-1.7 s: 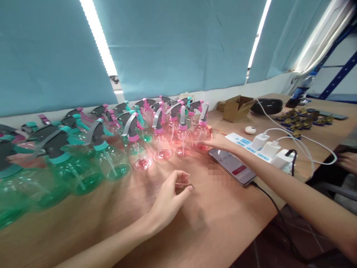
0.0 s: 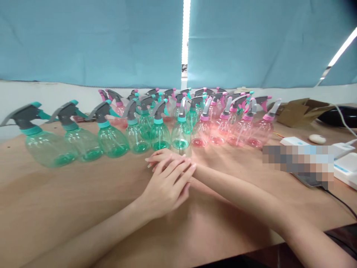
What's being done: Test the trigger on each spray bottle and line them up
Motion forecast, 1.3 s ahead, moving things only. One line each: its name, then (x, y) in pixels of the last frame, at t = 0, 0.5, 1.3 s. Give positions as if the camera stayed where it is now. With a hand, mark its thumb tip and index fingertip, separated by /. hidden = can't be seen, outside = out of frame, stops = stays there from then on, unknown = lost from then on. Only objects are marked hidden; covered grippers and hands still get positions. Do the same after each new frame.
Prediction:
left hand: (188, 182)/(198, 169) (117, 183)/(127, 171) (47, 149)/(21, 140)
right hand: (152, 166)/(150, 167) (122, 168)/(119, 171) (70, 194)/(76, 194)

